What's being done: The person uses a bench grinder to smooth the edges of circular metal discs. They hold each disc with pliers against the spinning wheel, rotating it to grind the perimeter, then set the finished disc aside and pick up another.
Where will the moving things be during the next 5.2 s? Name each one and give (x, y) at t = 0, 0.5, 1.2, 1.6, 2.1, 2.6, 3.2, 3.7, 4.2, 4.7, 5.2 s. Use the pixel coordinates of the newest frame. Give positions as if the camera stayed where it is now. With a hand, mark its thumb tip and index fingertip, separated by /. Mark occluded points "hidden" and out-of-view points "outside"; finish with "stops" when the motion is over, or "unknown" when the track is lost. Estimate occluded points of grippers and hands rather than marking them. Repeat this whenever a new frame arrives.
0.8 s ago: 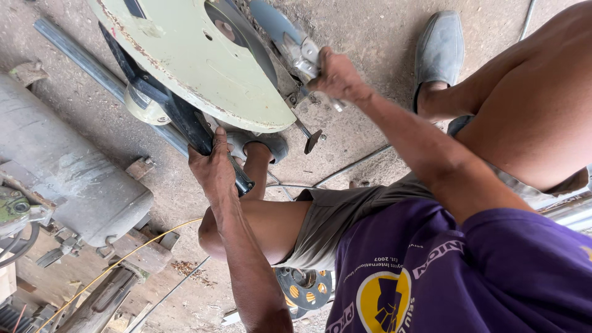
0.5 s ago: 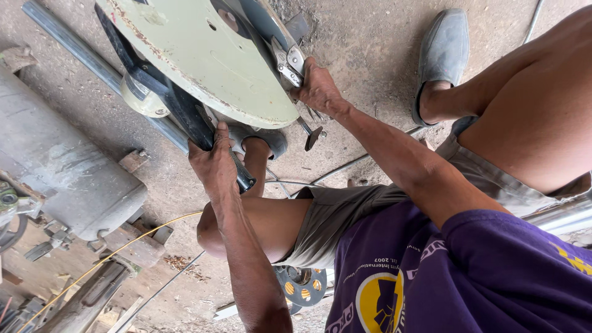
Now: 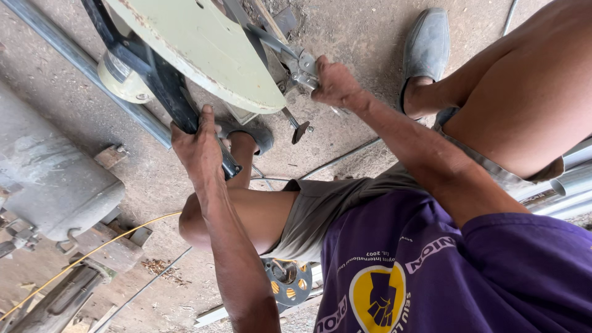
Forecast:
locking pliers: (309, 74) (353, 60) (296, 51) (290, 58) (330, 73) (310, 55) (295, 65) (354, 67) (380, 114) (368, 146) (373, 151)
light blue metal disc: (270, 40) (304, 33) outside (255, 11) (289, 62) (286, 12) (258, 19) (308, 49) (326, 56) (311, 131) (321, 148)
left hand: (208, 104)/(199, 112) (208, 104)/(201, 114) (206, 105)/(200, 113) (206, 104)/(200, 115) (207, 104)/(200, 113) (206, 103)/(198, 112) (210, 101)/(204, 112) (211, 93)/(207, 105) (215, 122)/(208, 88) (274, 139)/(275, 130) (299, 151)/(295, 144)
right hand: (322, 92)/(321, 73) (360, 76)/(360, 59) (304, 66)/(307, 54) (298, 83)/(303, 55) (350, 76)/(344, 61) (308, 70)/(307, 61) (295, 89)/(296, 68) (361, 93)/(359, 72) (367, 143)/(360, 128) (365, 173)/(362, 152) (373, 173)/(373, 149)

